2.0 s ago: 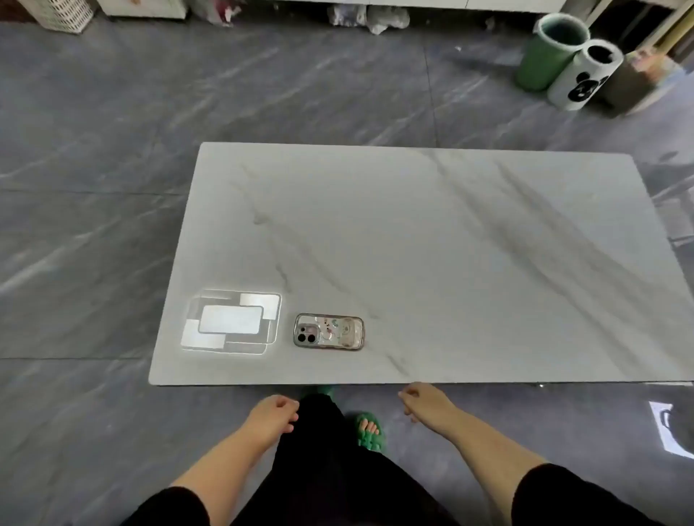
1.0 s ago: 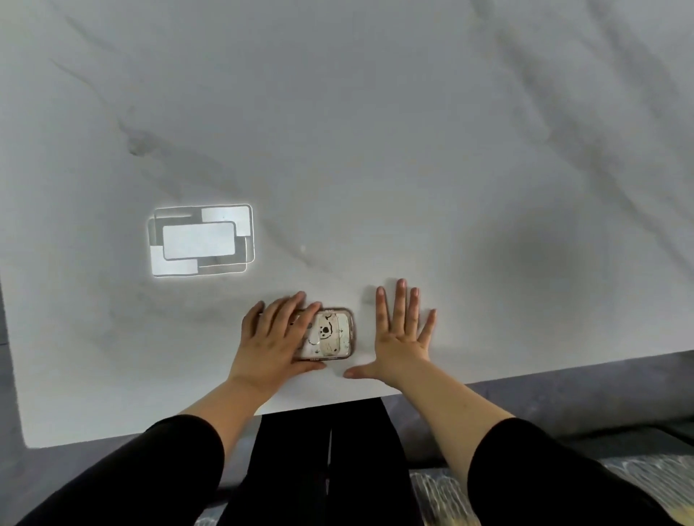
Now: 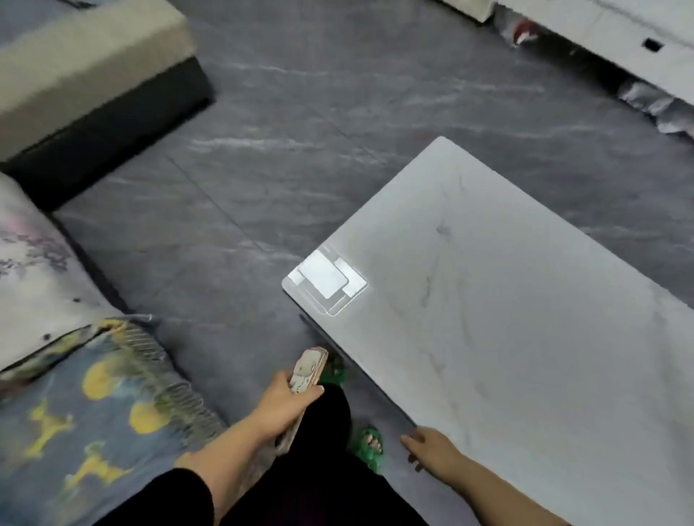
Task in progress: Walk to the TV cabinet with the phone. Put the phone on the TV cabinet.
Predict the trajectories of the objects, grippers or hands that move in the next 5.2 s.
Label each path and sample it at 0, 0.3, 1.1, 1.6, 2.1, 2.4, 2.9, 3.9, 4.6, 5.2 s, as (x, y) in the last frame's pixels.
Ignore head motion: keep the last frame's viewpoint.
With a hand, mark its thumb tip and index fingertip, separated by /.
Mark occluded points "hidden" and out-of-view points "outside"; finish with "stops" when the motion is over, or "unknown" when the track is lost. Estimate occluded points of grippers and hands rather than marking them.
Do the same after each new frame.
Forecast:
phone in clear cartoon case: (303, 388) (172, 405) (138, 179) (206, 57) (323, 2) outside outside outside outside outside
left hand: (322, 387)/(300, 377) (188, 385)/(174, 393) (152, 165)/(151, 178) (219, 49)/(211, 56) outside/(329, 2) outside/(391, 1) outside outside outside outside
right hand: (403, 439)/(413, 455) (291, 349)/(295, 362) (276, 216)/(273, 222) (299, 60)/(294, 64) (361, 70)/(354, 70) (412, 67)/(405, 68) (553, 17)/(547, 22) outside outside outside

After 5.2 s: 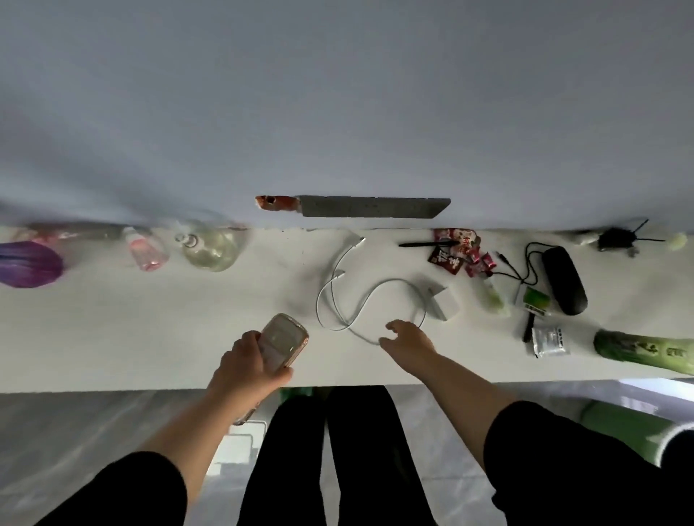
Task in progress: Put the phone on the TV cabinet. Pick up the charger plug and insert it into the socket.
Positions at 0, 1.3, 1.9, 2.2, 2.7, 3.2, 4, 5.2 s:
phone in clear cartoon case: (271, 356) (278, 306) (272, 307) stops
white charger plug: (444, 304) (444, 304) (444, 304) (445, 298) (425, 296) (400, 280) (422, 232) (419, 223)
left hand: (290, 370)/(264, 347) (298, 337)/(282, 288) (434, 314)/(412, 300) (464, 300)/(424, 307) (439, 301)/(424, 308) (390, 266)/(397, 273) (425, 222)/(425, 235) (422, 209)/(420, 226)
right hand: (382, 339)/(387, 327) (342, 357)/(391, 299) (419, 343)/(470, 309) (433, 334)/(467, 310) (420, 343)/(469, 309) (389, 312)/(437, 280) stops

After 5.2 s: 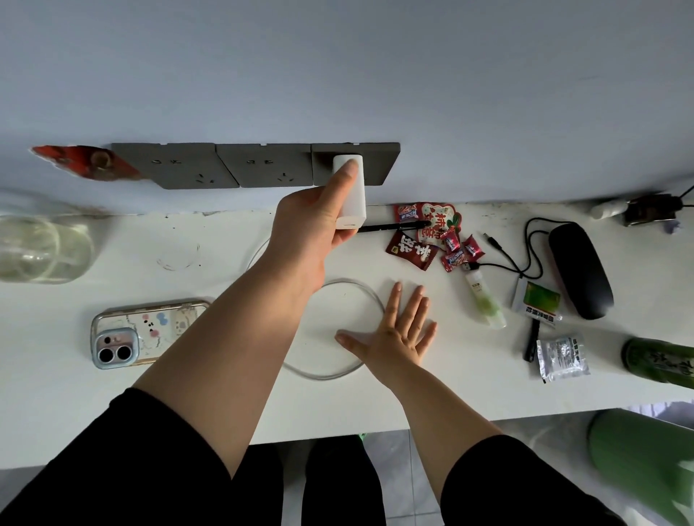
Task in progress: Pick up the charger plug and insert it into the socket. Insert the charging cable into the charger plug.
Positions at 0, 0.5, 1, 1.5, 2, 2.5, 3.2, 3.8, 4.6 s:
white charging cable: (329, 284) (329, 284) (329, 284) (281, 328) (292, 320) (294, 329) (338, 333) (341, 327) (325, 335)
left hand: (351, 164)/(351, 195) (354, 195)/(357, 205) (236, 299)/(242, 291) (250, 288)/(246, 290) (285, 243)/(277, 233) (316, 253)/(316, 245) (347, 245)/(356, 249) (348, 238)/(356, 243) (288, 250)/(298, 250)
right hand: (328, 333)/(399, 279) (327, 331)/(399, 278) (327, 334)/(398, 279) (325, 334)/(396, 280) (326, 335)/(397, 281) (330, 333)/(395, 280) (380, 325)/(424, 293) stops

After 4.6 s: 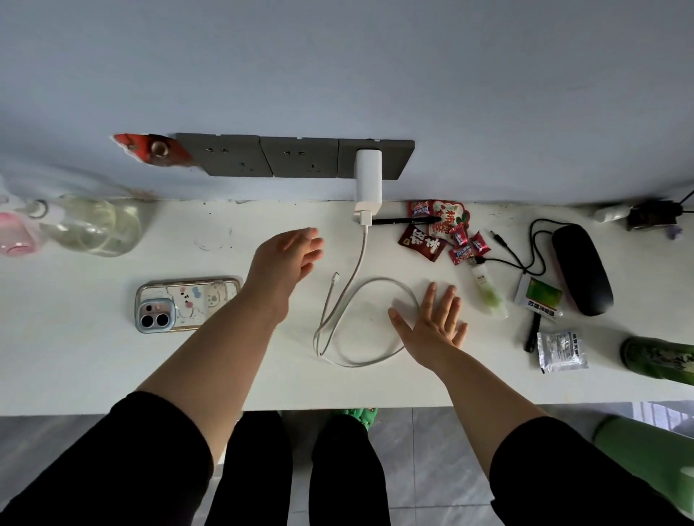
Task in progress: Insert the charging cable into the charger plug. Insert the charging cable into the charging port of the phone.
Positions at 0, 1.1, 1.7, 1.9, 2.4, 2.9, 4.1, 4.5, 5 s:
phone in clear cartoon case: (189, 305) (189, 305) (186, 304) (185, 303) (188, 326) (213, 311) (216, 259) (220, 257) (229, 251)
white charging cable: (342, 309) (314, 330) (272, 311) (269, 309) (258, 309) (248, 331) outside outside outside
left hand: (313, 232)/(321, 233) (211, 327)/(210, 329) (137, 344)/(150, 347) (142, 344)/(157, 346) (142, 345)/(149, 348) (123, 361)/(142, 361) (96, 390)/(153, 408) (115, 383)/(155, 408) (125, 377)/(164, 403)
right hand: (387, 310)/(432, 284) (343, 333)/(351, 350) (192, 334)/(205, 267) (179, 329)/(199, 270) (180, 340)/(201, 321) (205, 309)/(188, 303) (234, 221)/(180, 222) (239, 218)/(183, 224) (255, 217)/(192, 222)

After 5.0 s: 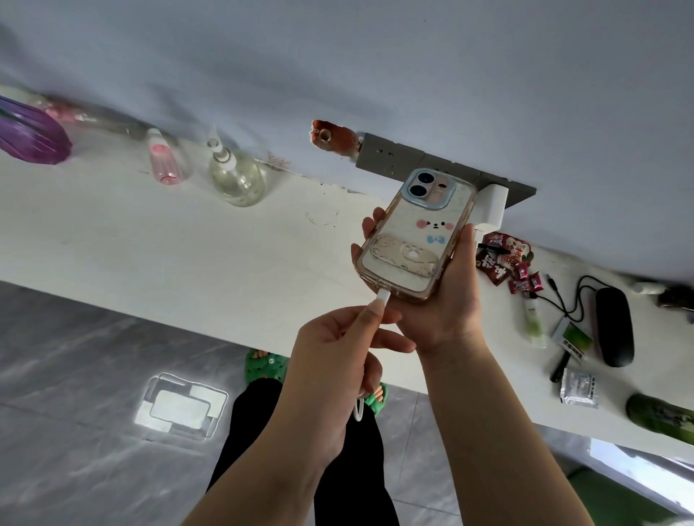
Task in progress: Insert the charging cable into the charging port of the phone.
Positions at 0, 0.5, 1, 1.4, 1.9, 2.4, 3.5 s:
phone in clear cartoon case: (418, 234) (407, 245) (415, 225) (411, 223) (359, 205) (311, 261) (281, 258)
white charging cable: (359, 409) (379, 296) (351, 398) (348, 390) (468, 315) (474, 315) (396, 241)
left hand: (380, 298)/(401, 321) (377, 294)/(398, 321) (367, 290)/(388, 307) (364, 285)/(386, 302) (292, 184)/(358, 201) (230, 211)/(324, 201) (258, 279)/(252, 234)
right hand: (456, 217)/(387, 206) (434, 222)/(382, 210) (453, 210)/(386, 196) (453, 208)/(384, 194) (359, 224)/(404, 180) (328, 322)/(367, 243) (313, 292)/(326, 241)

